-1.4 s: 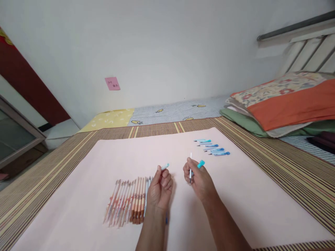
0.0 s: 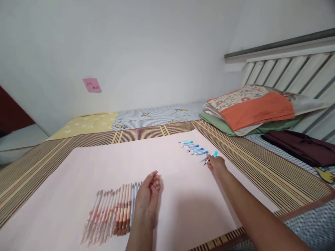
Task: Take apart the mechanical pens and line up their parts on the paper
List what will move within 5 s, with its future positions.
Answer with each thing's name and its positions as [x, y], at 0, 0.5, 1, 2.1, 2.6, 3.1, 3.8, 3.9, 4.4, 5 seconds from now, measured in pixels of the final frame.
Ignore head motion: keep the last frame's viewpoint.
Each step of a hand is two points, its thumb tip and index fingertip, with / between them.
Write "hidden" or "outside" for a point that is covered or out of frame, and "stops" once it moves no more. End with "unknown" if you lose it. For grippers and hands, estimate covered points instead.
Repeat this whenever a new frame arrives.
teal pen top barrel: [214, 158] [214, 158] [206, 162] hidden [208, 156] stops
white pen refill: [205, 163] [211, 164] hidden [202, 157] [199, 158] stops
left hand: [154, 174]/[156, 172] [153, 174]/[154, 172] [153, 175]/[154, 172] [154, 175]/[156, 173] [154, 175]/[156, 173] [154, 176]/[155, 173] [155, 175]/[154, 173] [153, 175]/[153, 173] [145, 174]/[146, 171] [122, 176]/[121, 171]

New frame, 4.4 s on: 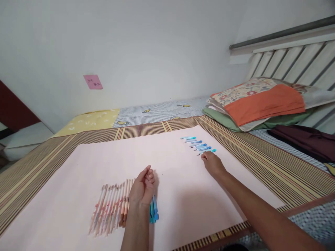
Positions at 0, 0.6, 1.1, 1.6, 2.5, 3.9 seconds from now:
blue pen top barrel: [157, 212] [157, 212] [159, 193] [174, 177] [186, 156] [187, 156]
pale blue pen front barrel: [154, 199] [154, 199] [150, 185] [154, 177] [179, 159] [177, 160]
left hand: [148, 170]/[149, 167] [125, 172]/[124, 167] [128, 172]/[127, 168] [147, 167]/[146, 165] [170, 171]/[171, 173] [167, 167]/[168, 171]
right hand: [204, 158]/[203, 161] [189, 164]/[188, 166] [161, 197]/[159, 192] [169, 179]/[169, 180] [178, 160]/[174, 164] [178, 159]/[174, 163]

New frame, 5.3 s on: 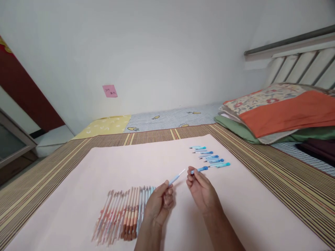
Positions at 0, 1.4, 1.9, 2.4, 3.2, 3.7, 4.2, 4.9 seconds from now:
blue pen top barrel: [199, 170] [209, 171] [192, 171] [189, 173] [237, 171] [234, 172] [239, 171] [233, 172]
pale blue pen front barrel: [173, 181] [167, 178] [175, 179] [169, 174] stops
white pen refill: [182, 173] [190, 172] [182, 175] [175, 167] [171, 165] [172, 165] stops
left hand: [171, 179]/[172, 187] [164, 180]/[162, 184] [171, 180]/[169, 183] [164, 180]/[164, 179] stops
right hand: [194, 169]/[191, 167] [199, 168]/[201, 168] [183, 172]/[184, 173] [185, 170]/[185, 172] [225, 168]/[229, 171] [227, 171]/[227, 174] [230, 173]/[234, 174] [231, 171]/[234, 177]

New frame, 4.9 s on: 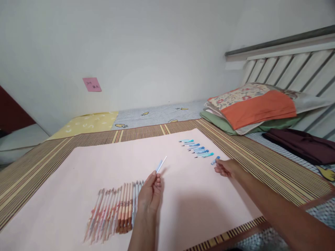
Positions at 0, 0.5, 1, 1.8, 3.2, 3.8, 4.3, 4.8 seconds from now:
pale blue pen front barrel: [159, 167] [159, 167] [162, 167] [171, 173] [207, 158] stops
white pen refill: [164, 160] [165, 160] [167, 161] [177, 167] hidden [213, 157] stops
left hand: [156, 174]/[156, 173] [156, 174]/[157, 173] [158, 174]/[158, 174] [169, 175]/[167, 177] [170, 172]/[170, 175] [169, 173]/[169, 174] [169, 173]/[169, 175] [158, 170]/[159, 170]
right hand: [214, 160]/[216, 165] [217, 168]/[217, 168] [217, 159]/[213, 159] [184, 171]/[176, 168] [212, 159]/[208, 158] [218, 164]/[220, 166] [213, 163]/[216, 163] [221, 160]/[220, 162]

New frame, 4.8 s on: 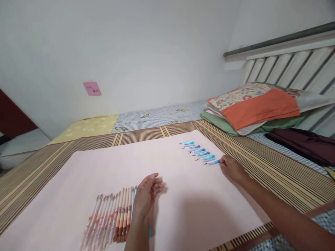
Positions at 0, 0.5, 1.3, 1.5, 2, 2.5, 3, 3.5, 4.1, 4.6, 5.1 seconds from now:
teal mechanical pen: [147, 193] [147, 193] [147, 193] [147, 193] [152, 196] [180, 178] [165, 189] [168, 181] stops
left hand: [158, 175]/[158, 175] [155, 176]/[157, 175] [101, 186]/[102, 182] [107, 186]/[105, 181] [120, 181]/[119, 177] [104, 189]/[102, 186] [153, 188]/[152, 187] [161, 184]/[158, 180] [161, 183]/[159, 179] [162, 183]/[160, 180] [159, 182]/[159, 184]
right hand: [223, 162]/[222, 165] [214, 162]/[207, 162] [178, 192]/[179, 196] [153, 212]/[152, 202] [162, 203]/[157, 199] [176, 169]/[173, 168] [169, 182]/[169, 180] [170, 173]/[168, 175] [170, 172]/[166, 175] [168, 173]/[168, 177] [166, 174]/[167, 178]

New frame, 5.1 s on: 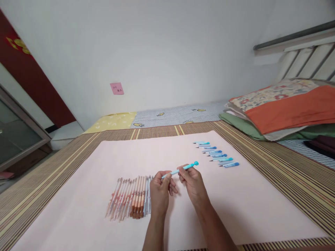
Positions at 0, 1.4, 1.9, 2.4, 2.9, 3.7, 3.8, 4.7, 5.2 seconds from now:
left hand: [172, 172]/[172, 175] [168, 172]/[168, 178] [174, 176]/[172, 174] [166, 170]/[169, 184] [171, 171]/[171, 177] [166, 170]/[168, 172] [167, 170]/[167, 175] [163, 170]/[162, 176] [162, 169]/[161, 176]
right hand: [179, 167]/[179, 171] [180, 167]/[176, 167] [179, 164]/[185, 180] [177, 168]/[182, 180] [176, 167]/[179, 177] [176, 169]/[176, 177] [177, 169]/[176, 177] [180, 166]/[178, 169] [180, 167]/[178, 168]

